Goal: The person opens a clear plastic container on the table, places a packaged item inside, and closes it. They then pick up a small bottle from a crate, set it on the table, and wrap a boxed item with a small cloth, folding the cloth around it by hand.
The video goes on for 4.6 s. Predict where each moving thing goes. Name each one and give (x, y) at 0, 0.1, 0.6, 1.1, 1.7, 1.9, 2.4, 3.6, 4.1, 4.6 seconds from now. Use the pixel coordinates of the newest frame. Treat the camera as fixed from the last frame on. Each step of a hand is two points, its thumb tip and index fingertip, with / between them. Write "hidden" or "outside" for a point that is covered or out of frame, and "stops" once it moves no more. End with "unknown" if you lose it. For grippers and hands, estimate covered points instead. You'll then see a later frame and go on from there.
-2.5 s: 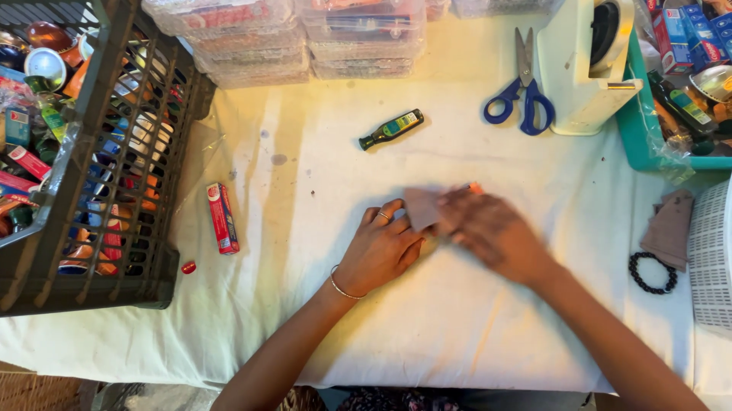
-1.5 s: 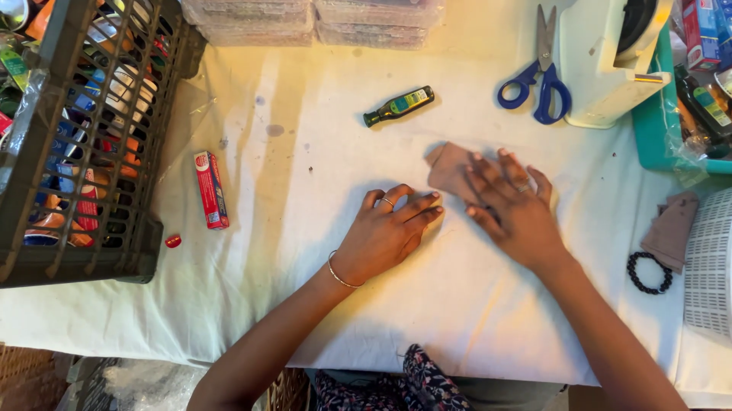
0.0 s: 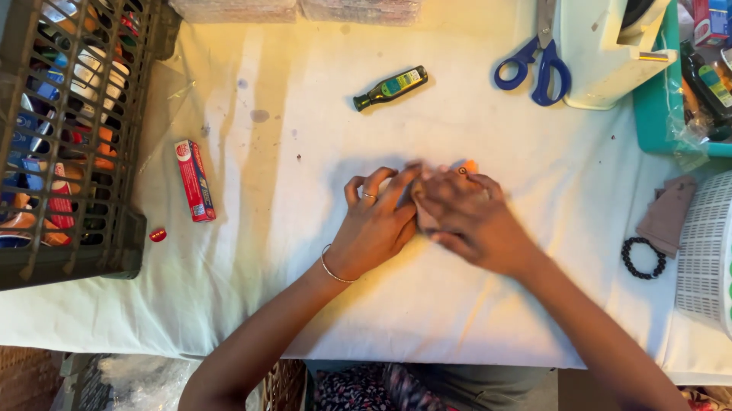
small brown cloth: (432, 201) (427, 195) (440, 174) (462, 166) (454, 169) (461, 165) (466, 162) (460, 159) (460, 161) (437, 181)
left hand: (415, 217)/(417, 206) (416, 219)/(417, 208) (415, 220)/(417, 206) (419, 214)/(423, 193) (419, 217)/(427, 192) (416, 219)/(428, 191) (416, 217)/(432, 194) (424, 229)/(426, 197) (418, 218)/(426, 195) (416, 221)/(422, 205)
right hand: (447, 227)/(437, 201) (437, 226)/(425, 192) (445, 220)/(443, 174) (459, 208)/(463, 164) (459, 209)/(455, 168) (469, 200)/(464, 162) (463, 204)/(469, 172) (460, 205)/(464, 164) (457, 208)/(464, 164) (439, 230)/(437, 182)

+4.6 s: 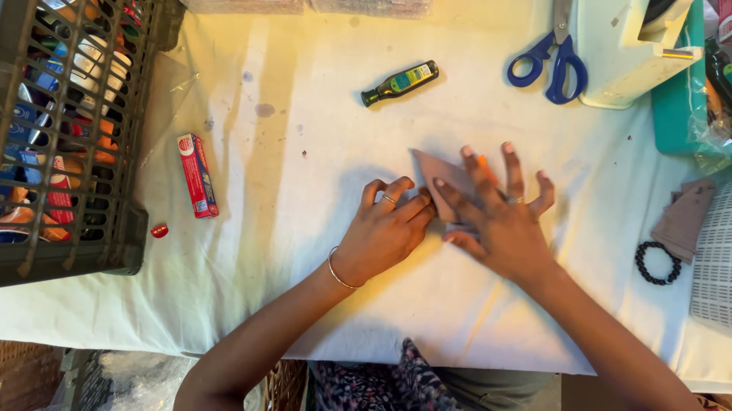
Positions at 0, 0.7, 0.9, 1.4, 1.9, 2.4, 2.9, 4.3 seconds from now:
small brown cloth: (446, 183) (483, 164) (448, 183) (453, 179) (472, 166) (476, 165) stops
right hand: (446, 233)/(446, 183) (473, 207)/(478, 167) (450, 231)/(457, 183) (444, 234)/(458, 182) (454, 226)/(467, 177) (458, 223)/(473, 175) (464, 215)/(480, 179) (466, 218)/(482, 175)

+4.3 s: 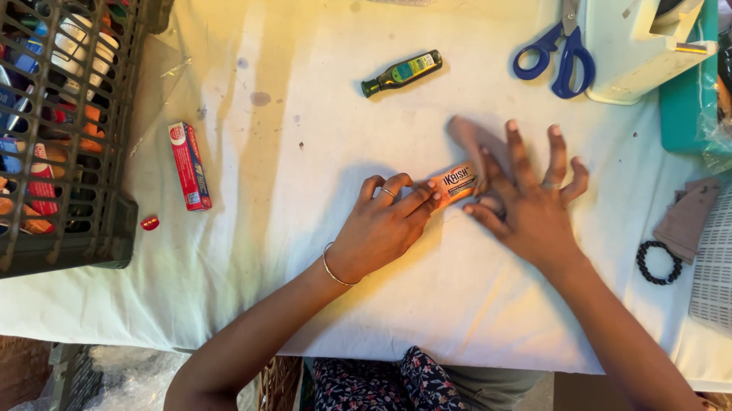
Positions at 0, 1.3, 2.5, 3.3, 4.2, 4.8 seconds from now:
small brown cloth: (480, 153) (472, 158) (471, 158) (443, 167) (437, 161) (450, 164)
right hand: (468, 210)/(486, 166) (472, 206)/(482, 164) (481, 196)/(481, 165) (457, 216)/(455, 175) (453, 217)/(451, 174) (440, 222)/(441, 185)

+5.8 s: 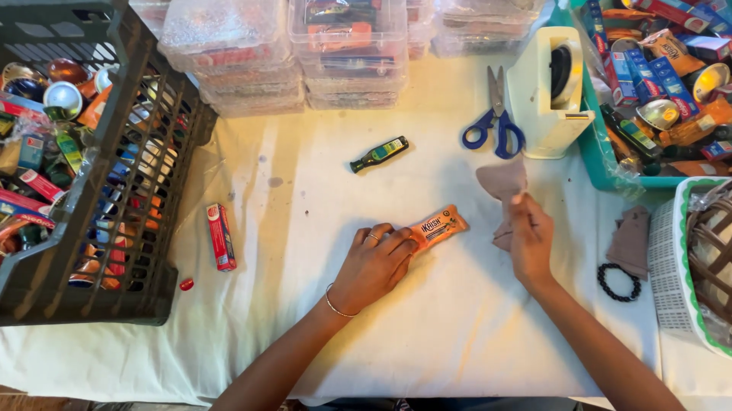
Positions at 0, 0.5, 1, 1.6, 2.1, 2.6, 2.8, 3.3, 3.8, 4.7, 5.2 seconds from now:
small brown cloth: (507, 194) (425, 229) (442, 211) (428, 221) (425, 222) (442, 208) (418, 226) (427, 215) (465, 229) (425, 206) (431, 199)
right hand: (512, 207)/(501, 214) (429, 275)/(432, 261) (438, 251)/(439, 234) (433, 267)/(434, 248) (432, 272)/(432, 249) (432, 262)/(439, 234) (428, 279)/(428, 253) (430, 263)/(436, 241) (486, 228)/(478, 233) (445, 236)/(446, 200) (443, 236)/(443, 200)

